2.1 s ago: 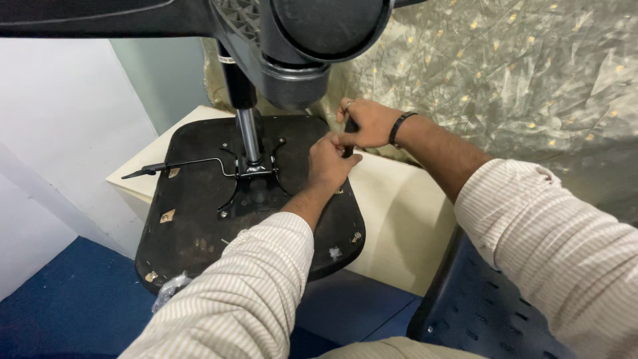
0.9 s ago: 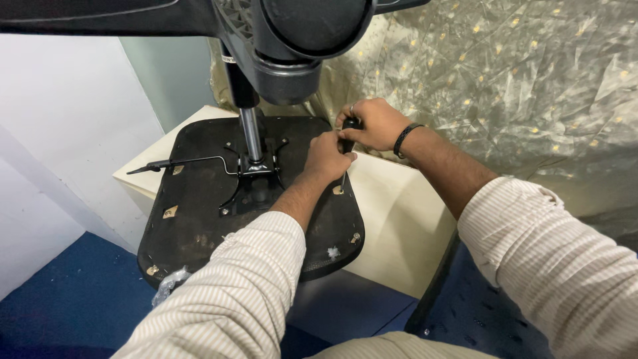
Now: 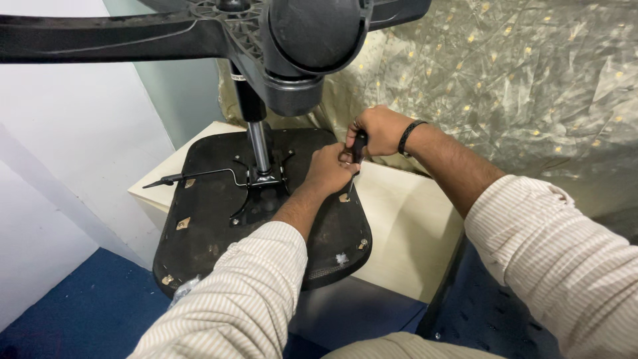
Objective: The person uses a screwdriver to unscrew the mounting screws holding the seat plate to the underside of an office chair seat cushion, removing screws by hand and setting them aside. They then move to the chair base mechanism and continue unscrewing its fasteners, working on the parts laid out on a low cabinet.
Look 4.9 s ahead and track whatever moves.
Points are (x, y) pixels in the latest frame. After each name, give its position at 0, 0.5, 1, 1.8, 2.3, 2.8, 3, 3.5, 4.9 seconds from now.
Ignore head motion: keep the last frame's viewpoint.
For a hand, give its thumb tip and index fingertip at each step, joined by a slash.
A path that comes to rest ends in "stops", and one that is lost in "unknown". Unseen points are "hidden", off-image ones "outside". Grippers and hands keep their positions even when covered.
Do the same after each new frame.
left hand: (359, 165)/(351, 157) (359, 162)/(346, 150) (361, 153)/(353, 140) (359, 153)/(351, 148) (357, 150)/(355, 142) (366, 157)/(356, 129) (370, 161)/(354, 129) (368, 157)/(355, 133) (367, 166)/(353, 154)
right hand: (358, 151)/(352, 141) (351, 140)/(349, 126) (349, 139)/(350, 127) (350, 138)/(355, 138) (352, 139)/(353, 126) (349, 145)/(364, 134) (352, 150)/(370, 138) (357, 156)/(358, 136) (356, 150)/(366, 140)

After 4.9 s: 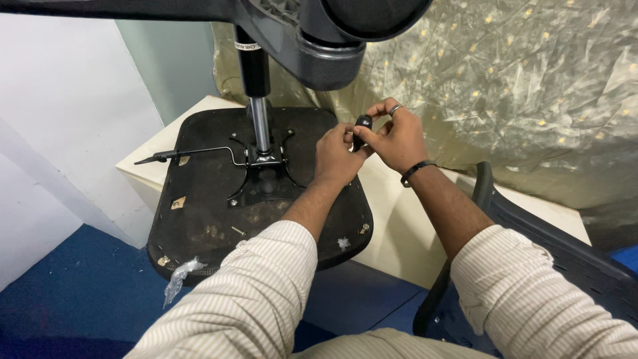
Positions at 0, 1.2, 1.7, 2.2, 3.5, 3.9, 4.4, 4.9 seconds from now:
black-handled screwdriver: (357, 146) (363, 147) (357, 138) (320, 153) (309, 155) (315, 157) (309, 152) (309, 151)
left hand: (372, 147)/(357, 134) (363, 160)/(356, 152) (303, 202)/(302, 191) (303, 204)/(303, 196) (325, 153)/(312, 138) (324, 157)/(313, 142) (320, 149)/(305, 116) (321, 153)/(304, 115)
right hand: (362, 130)/(373, 119) (358, 136)/(366, 119) (356, 131)/(366, 97) (320, 147)/(325, 112) (308, 136)/(311, 108) (305, 135)/(314, 114) (313, 136)/(318, 108) (312, 134)/(315, 116)

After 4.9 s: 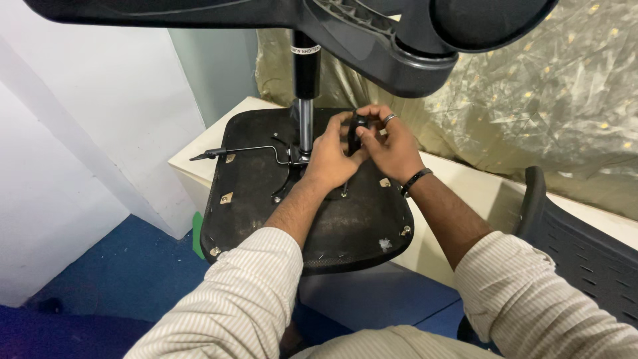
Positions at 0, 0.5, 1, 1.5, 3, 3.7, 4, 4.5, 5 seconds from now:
left hand: (364, 152)/(349, 115) (358, 154)/(345, 130) (359, 151)/(351, 133) (357, 151)/(350, 134) (357, 153)/(365, 137) (368, 148)/(368, 114) stops

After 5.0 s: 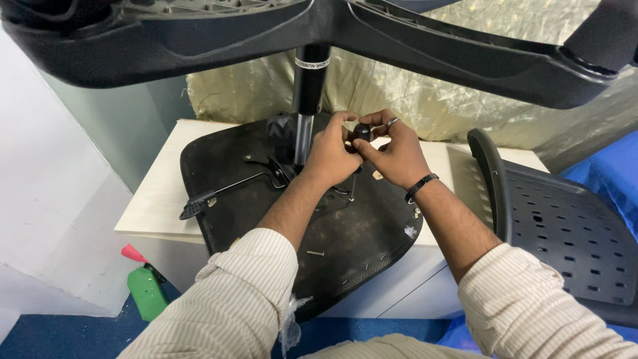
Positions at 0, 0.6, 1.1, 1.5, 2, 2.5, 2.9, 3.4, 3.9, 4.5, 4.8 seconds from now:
left hand: (364, 153)/(354, 116) (362, 151)/(355, 120) (364, 148)/(354, 118) (365, 152)/(354, 122) (368, 150)/(355, 118) (372, 155)/(356, 125) (379, 153)/(364, 128) (370, 149)/(356, 126) (371, 156)/(359, 132) (370, 152)/(357, 131) (367, 150)/(359, 126)
right hand: (357, 145)/(365, 122) (358, 145)/(363, 123) (358, 144)/(366, 124) (356, 145)/(363, 124) (361, 141)/(373, 121) (370, 139)/(368, 124) (368, 141)/(369, 127) stops

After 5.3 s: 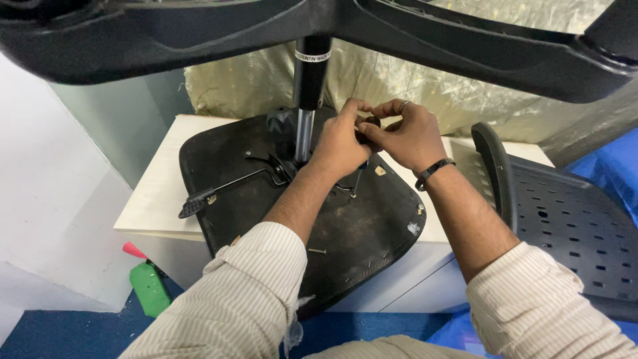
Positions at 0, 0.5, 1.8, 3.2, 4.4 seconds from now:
right hand: (365, 128)/(379, 120) (371, 127)/(378, 114) (369, 124)/(375, 109) stops

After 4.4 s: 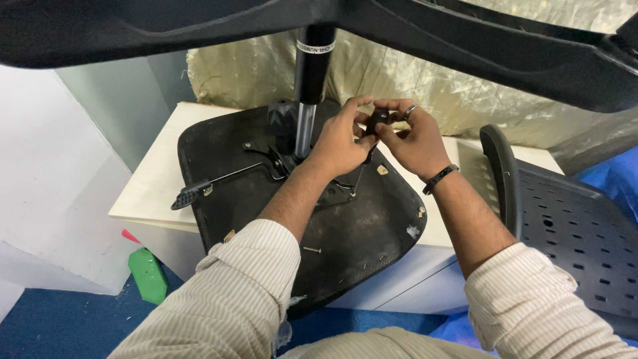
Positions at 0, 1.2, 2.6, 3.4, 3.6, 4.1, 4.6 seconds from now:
left hand: (375, 142)/(372, 99) (374, 139)/(370, 99) (377, 149)/(360, 108) (374, 141)/(368, 111) (375, 144)/(366, 112) (376, 147)/(367, 106) (375, 142)/(366, 121)

